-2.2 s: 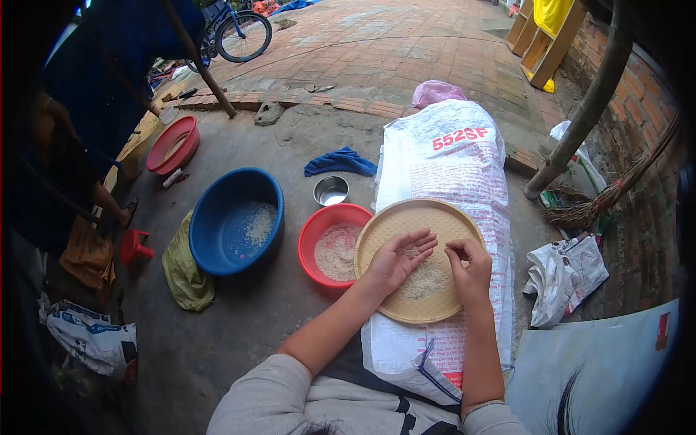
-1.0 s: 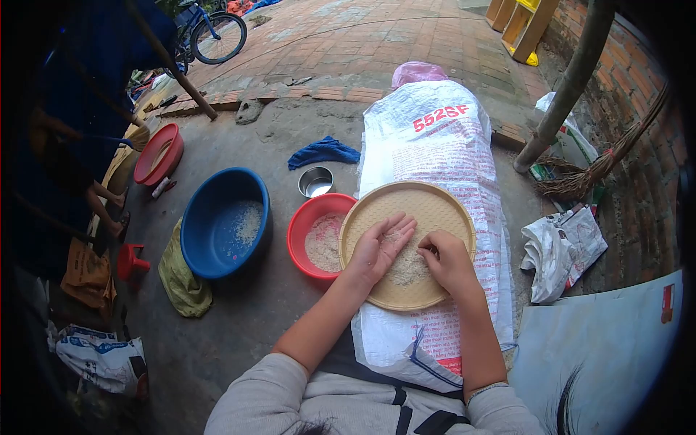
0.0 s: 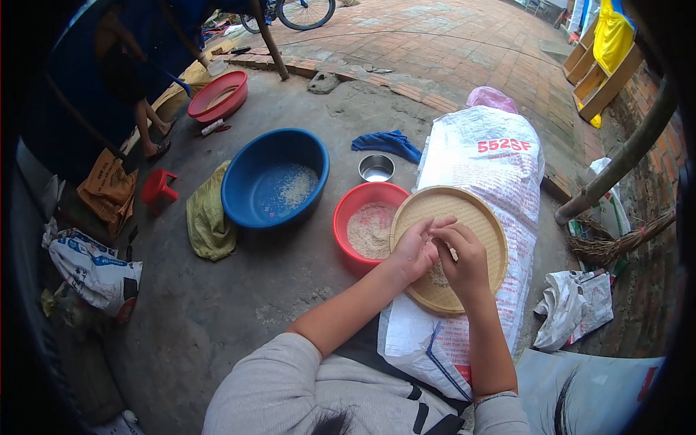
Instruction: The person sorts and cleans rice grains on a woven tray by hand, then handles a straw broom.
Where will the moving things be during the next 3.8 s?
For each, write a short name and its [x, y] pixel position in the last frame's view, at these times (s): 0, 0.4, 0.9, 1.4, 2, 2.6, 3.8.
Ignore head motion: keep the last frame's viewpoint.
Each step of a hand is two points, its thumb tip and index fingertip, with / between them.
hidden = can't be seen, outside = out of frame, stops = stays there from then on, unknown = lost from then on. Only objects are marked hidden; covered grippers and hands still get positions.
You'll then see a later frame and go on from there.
round woven tray: [449, 249] [448, 248] [444, 248] [388, 228] [399, 226] [457, 232] [483, 254]
left hand: [430, 218]/[451, 217] [380, 191]/[392, 193] [375, 195]/[382, 195] [327, 182]/[348, 167] [345, 183]/[359, 171] [408, 194]/[413, 181] [443, 213]/[443, 199]
right hand: [440, 240]/[440, 231] [495, 242]/[505, 231] [499, 241]/[496, 236] [476, 208]/[466, 199] [475, 211]/[472, 199] [519, 221]/[516, 210] [543, 250]/[538, 240]

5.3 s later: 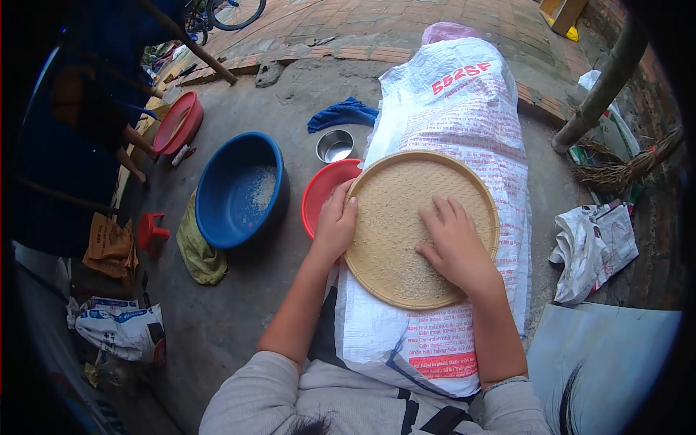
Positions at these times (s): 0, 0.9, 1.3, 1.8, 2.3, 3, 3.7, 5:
left hand: [355, 199]/[357, 184] [395, 182]/[413, 173] [385, 173]/[407, 166] [410, 181]/[433, 179] [399, 176]/[420, 171] [399, 178]/[421, 175] [402, 183]/[424, 178] [401, 186]/[423, 181]
right hand: [428, 237]/[433, 202] [450, 202]/[453, 182] [413, 247]/[417, 228] [441, 212]/[437, 205] [440, 222]/[453, 194] [436, 228]/[434, 225] [433, 241]/[439, 215] [434, 237]/[441, 217]

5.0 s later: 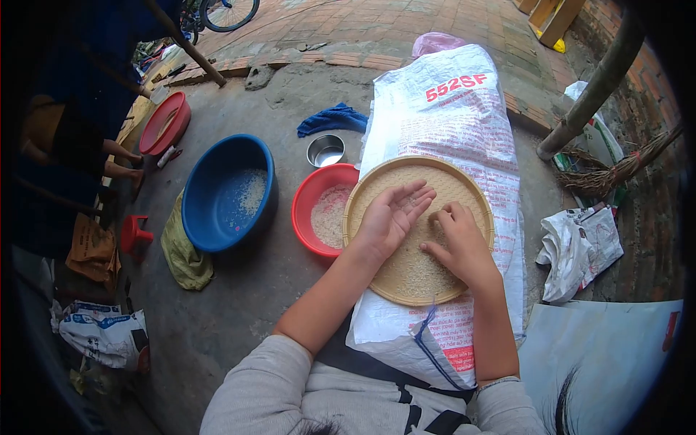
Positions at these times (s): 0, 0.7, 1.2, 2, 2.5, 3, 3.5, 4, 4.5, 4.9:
left hand: [400, 187]/[421, 183] [411, 199]/[432, 200] [403, 192]/[424, 190] [417, 204]/[436, 203] [400, 193]/[420, 190] [423, 205]/[440, 209] [407, 196]/[425, 192] [423, 205]/[439, 208] [402, 182]/[414, 191] [368, 164]/[357, 191]
right hand: [433, 237]/[439, 217] [444, 223]/[441, 216] [423, 251]/[435, 230] [442, 225]/[440, 215] [420, 265]/[418, 259] [445, 231]/[439, 221] [430, 266]/[435, 255] [440, 230]/[438, 215] [479, 214]/[492, 190] [485, 212]/[485, 195]

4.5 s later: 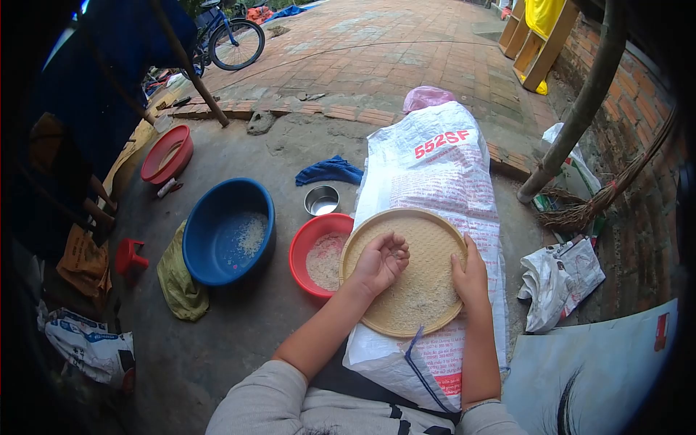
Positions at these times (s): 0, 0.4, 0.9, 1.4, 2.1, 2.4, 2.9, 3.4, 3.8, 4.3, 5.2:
round woven tray: [405, 272] [408, 273] [408, 272] [308, 270] [340, 265] [409, 262] [425, 276] [419, 294] [426, 293] stops
left hand: [390, 231]/[400, 238] [362, 216]/[353, 238] [341, 245]/[329, 234] [218, 257]/[227, 208] [277, 249]/[286, 207] [341, 251]/[345, 213] [365, 262]/[370, 227] [372, 270]/[370, 239] [390, 254]/[392, 234] [425, 265]/[440, 267] [420, 256]/[433, 260]
right hand: [456, 257]/[468, 235] [463, 255]/[463, 240] [463, 253]/[462, 239] [391, 237]/[384, 212] [416, 234]/[410, 217] [477, 227]/[468, 211] [492, 250]/[491, 236] [427, 285]/[428, 260] [410, 336]/[406, 321] [422, 285]/[421, 274] [439, 270]/[434, 260]

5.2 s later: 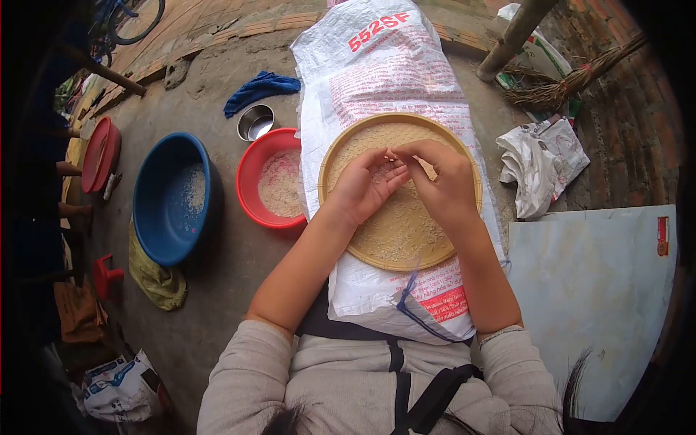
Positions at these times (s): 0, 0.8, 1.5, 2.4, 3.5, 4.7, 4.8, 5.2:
round woven tray: [400, 191] [397, 195] [332, 155] [150, 185] [431, 166] [390, 177] [384, 176] [389, 171]
small red plastic basin with rice: [274, 178] [274, 178] [274, 178] [274, 178] [274, 178] [225, 106] [214, 89] [292, 96]
left hand: [381, 150]/[400, 151] [277, 164]/[261, 154] [255, 152]/[256, 132] [138, 216]/[136, 218] [360, 150]/[367, 144] [207, 166]/[211, 164] [192, 154]/[198, 150] [281, 139]/[286, 139]
right hand: [412, 163]/[402, 150] [460, 156]/[465, 143] [436, 144]/[413, 145] [443, 141]/[421, 140] [508, 147]/[496, 135] [460, 168]/[461, 156] [455, 173]/[458, 160] [454, 168]/[454, 156]

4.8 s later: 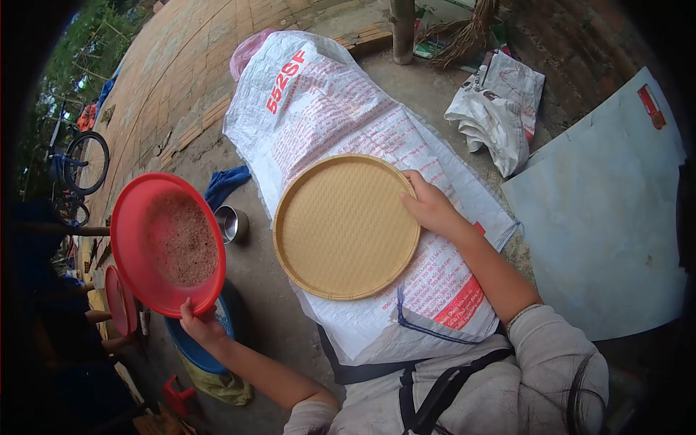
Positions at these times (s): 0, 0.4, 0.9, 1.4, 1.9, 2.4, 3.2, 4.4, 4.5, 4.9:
round woven tray: [347, 227] [347, 220] [349, 206] [351, 206] [351, 204] [352, 205] [344, 202] [361, 204] [364, 209] [366, 246]
small red plastic basin with rice: [169, 245] [234, 204] [223, 196] [228, 191] stops
large blue plastic basin: [200, 333] [200, 333] [200, 333] [200, 333] [199, 331] [221, 292] stops
left hand: [185, 298]/[188, 291] [247, 242]/[252, 239] [239, 212]/[241, 213] [220, 288]/[241, 282] [250, 324]/[252, 315] [256, 331]/[261, 334] [247, 169]/[231, 169] [243, 170]/[247, 190] [293, 176]/[295, 200] [396, 224]/[376, 230]
right hand: [403, 196]/[402, 178] [402, 188]/[398, 175] [406, 183]/[402, 170] [404, 181]/[402, 169] [407, 182]/[403, 170] [407, 182]/[403, 170] [401, 174]/[400, 162] [426, 188]/[425, 170] [431, 193]/[429, 172] [438, 214]/[434, 198]

